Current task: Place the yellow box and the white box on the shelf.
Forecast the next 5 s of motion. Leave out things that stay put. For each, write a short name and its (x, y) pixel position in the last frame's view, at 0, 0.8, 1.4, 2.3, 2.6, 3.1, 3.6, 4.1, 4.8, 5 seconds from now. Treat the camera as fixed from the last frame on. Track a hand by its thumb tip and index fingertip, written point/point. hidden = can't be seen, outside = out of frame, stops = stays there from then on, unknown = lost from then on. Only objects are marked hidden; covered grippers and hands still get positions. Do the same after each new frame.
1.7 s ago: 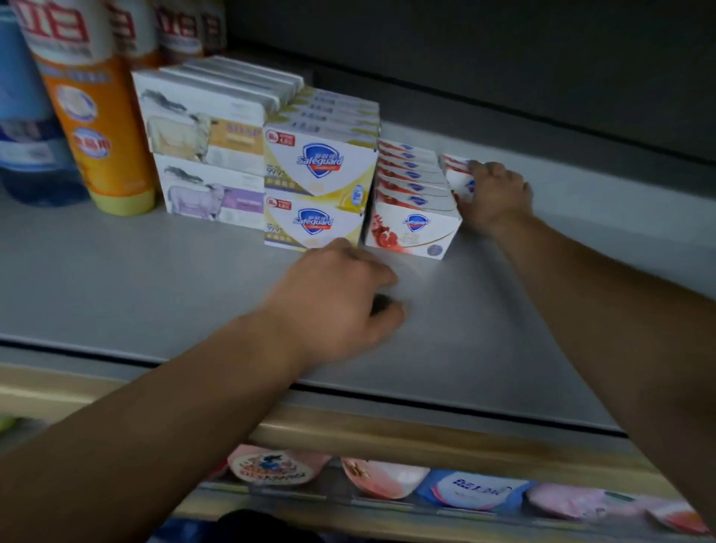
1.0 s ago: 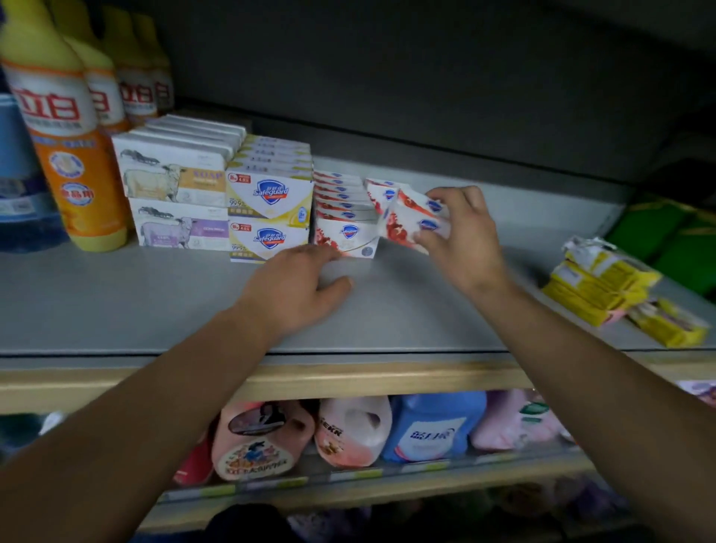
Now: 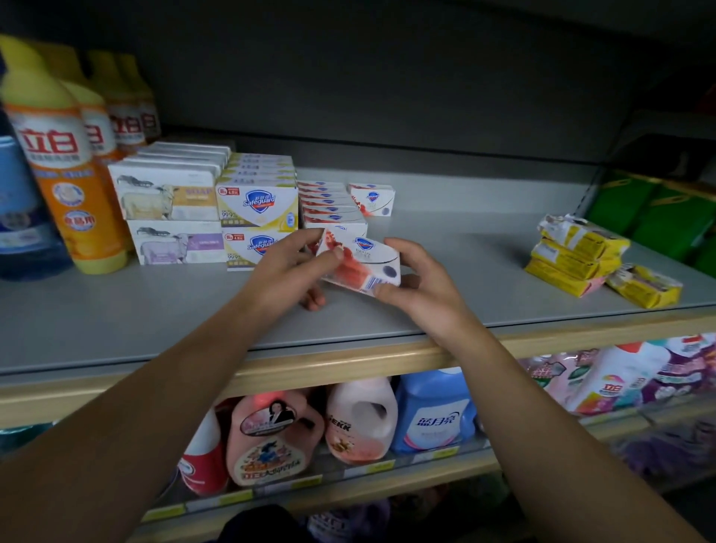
white and red Safeguard soap box: (359, 262) (352, 267) (363, 260) (338, 255) (330, 246) (330, 245) (339, 235) stops
white and red Safeguard soap box: (373, 200) (373, 200) (373, 200) (373, 200) (373, 200) (373, 200) (373, 200) (391, 195) (389, 205) (415, 211)
left hand: (339, 251)/(339, 242) (323, 228)/(332, 254) (339, 261)/(343, 240) (321, 311)/(308, 287) (316, 312)/(309, 284) (317, 310)/(310, 284) (367, 254)/(361, 229) (409, 206)/(399, 188) (400, 206)/(386, 191) (427, 198)/(424, 187)
right hand: (371, 288)/(382, 242) (375, 274)/(376, 262) (382, 284)/(388, 252) (356, 261)/(349, 230) (346, 253)/(340, 222) (342, 253)/(342, 221) (428, 261)/(438, 250) (433, 263)/(438, 256) (432, 264)/(437, 256) (432, 256)/(441, 242)

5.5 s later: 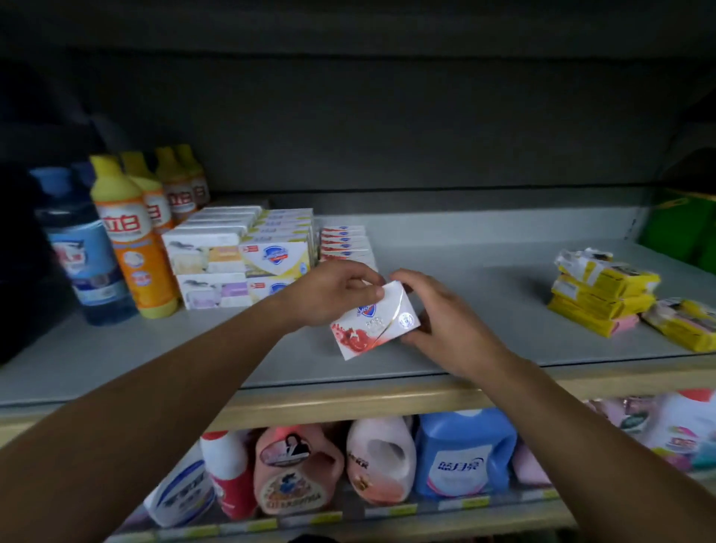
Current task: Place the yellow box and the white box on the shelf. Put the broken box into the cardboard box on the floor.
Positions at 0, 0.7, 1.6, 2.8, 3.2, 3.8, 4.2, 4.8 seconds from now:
white and red Safeguard soap box: (375, 320) (329, 314) (332, 308) (356, 253) (344, 256) stops
left hand: (381, 290)/(386, 288) (298, 292)/(313, 310) (305, 310)/(312, 307) (334, 348)/(327, 339) (335, 352)/(335, 326) (339, 351)/(333, 327) (351, 344)/(355, 323) (535, 309)/(537, 302)
right hand: (400, 335)/(387, 276) (359, 285)/(345, 316) (348, 315)/(362, 285) (369, 254)/(367, 224) (357, 251)/(355, 223) (381, 268)/(396, 235) (452, 339)/(459, 322) (620, 279)/(653, 255)

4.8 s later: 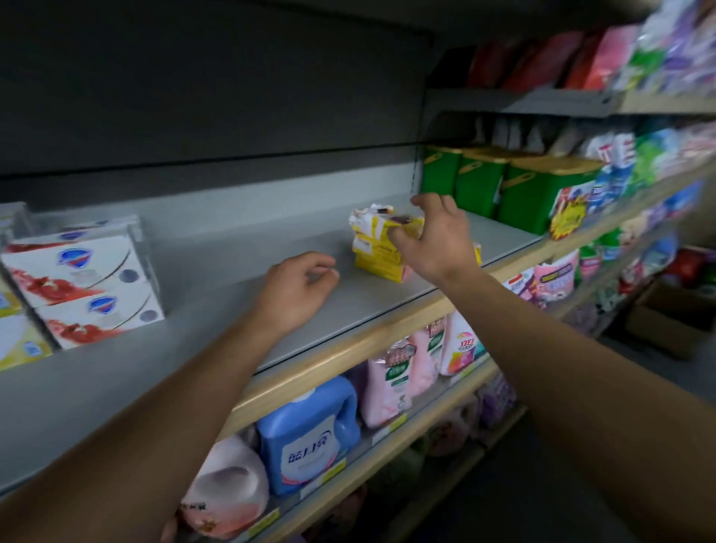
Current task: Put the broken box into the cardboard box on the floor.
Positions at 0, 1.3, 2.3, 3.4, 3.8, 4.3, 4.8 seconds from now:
torn yellow and white box: (383, 225) (331, 260) (323, 539) outside (491, 480) outside outside
crumpled yellow box: (477, 254) (453, 255) (436, 471) outside outside outside outside
left hand: (333, 275)/(336, 267) (333, 265)/(335, 259) outside outside (484, 469)/(479, 472) outside outside
right hand: (394, 229)/(415, 203) (434, 249)/(464, 257) outside outside outside outside outside

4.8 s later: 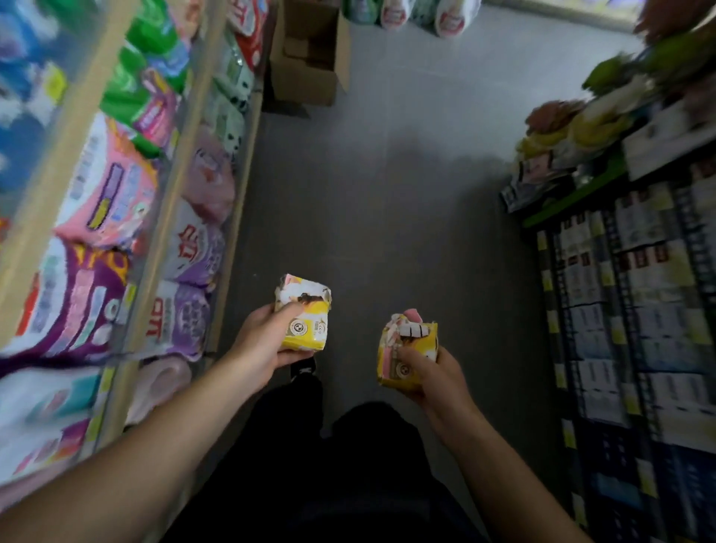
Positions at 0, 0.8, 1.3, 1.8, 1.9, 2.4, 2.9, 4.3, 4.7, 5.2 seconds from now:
torn yellow and white box: (303, 313) (446, 54) outside outside outside outside outside (310, 84) stops
crumpled yellow box: (407, 353) (511, 81) outside outside outside outside outside (309, 71) stops
left hand: (301, 306)/(301, 306) (437, 57)/(438, 65) outside outside outside outside outside/(314, 5) outside outside outside
right hand: (398, 350)/(402, 336) (503, 80)/(504, 78) outside outside outside outside outside outside outside outside

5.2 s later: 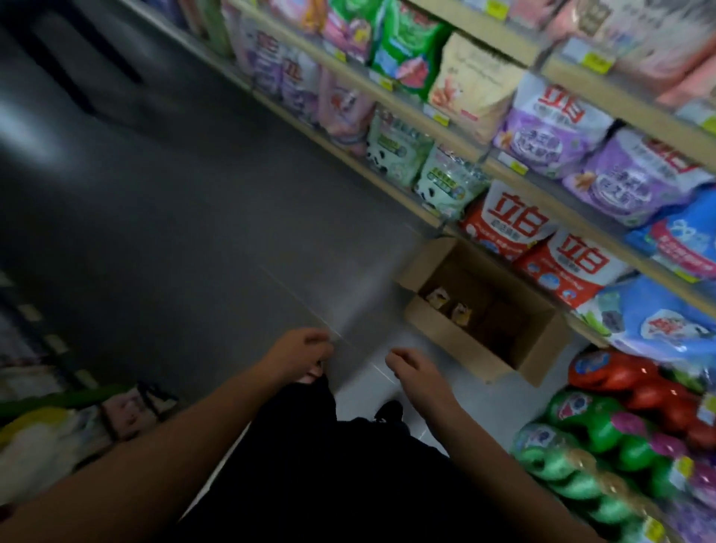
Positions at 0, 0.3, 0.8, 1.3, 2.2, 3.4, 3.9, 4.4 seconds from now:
left hand: (328, 351)/(334, 346) (222, 346)/(228, 345) (116, 279)/(120, 278) (74, 154)/(76, 150) outside outside outside outside
right hand: (386, 353)/(384, 352) (275, 314)/(281, 315) (189, 249)/(203, 257) (123, 106)/(136, 116) outside outside outside outside

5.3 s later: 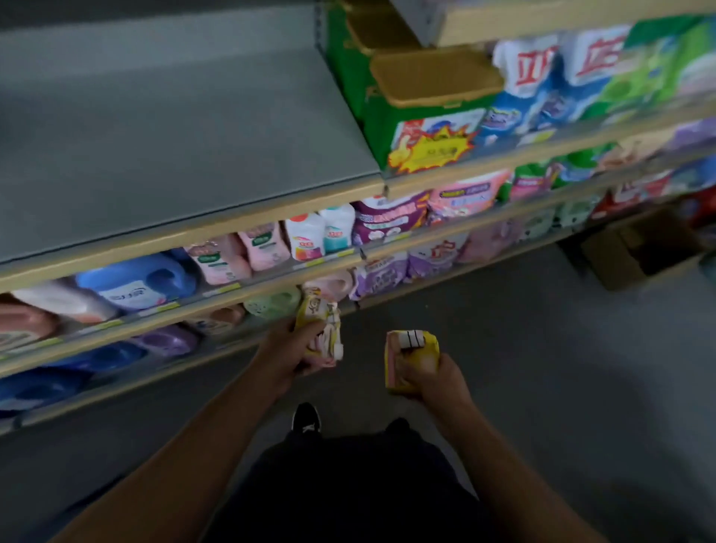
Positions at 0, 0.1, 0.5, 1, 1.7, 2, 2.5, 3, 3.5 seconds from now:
dented yellow box with black stripes: (412, 359) (449, 390) (622, 536) outside outside outside outside outside (709, 234)
damaged yellow and pink box: (320, 330) (358, 347) (529, 438) (670, 408) outside outside outside outside (685, 243)
left hand: (323, 323)/(327, 326) (362, 340)/(366, 341) (540, 438)/(527, 439) (683, 409)/(669, 408) outside outside outside outside (688, 239)/(676, 241)
right hand: (395, 360)/(411, 363) (432, 389)/(447, 392) (610, 532)/(615, 536) outside outside outside outside outside (711, 233)/(704, 235)

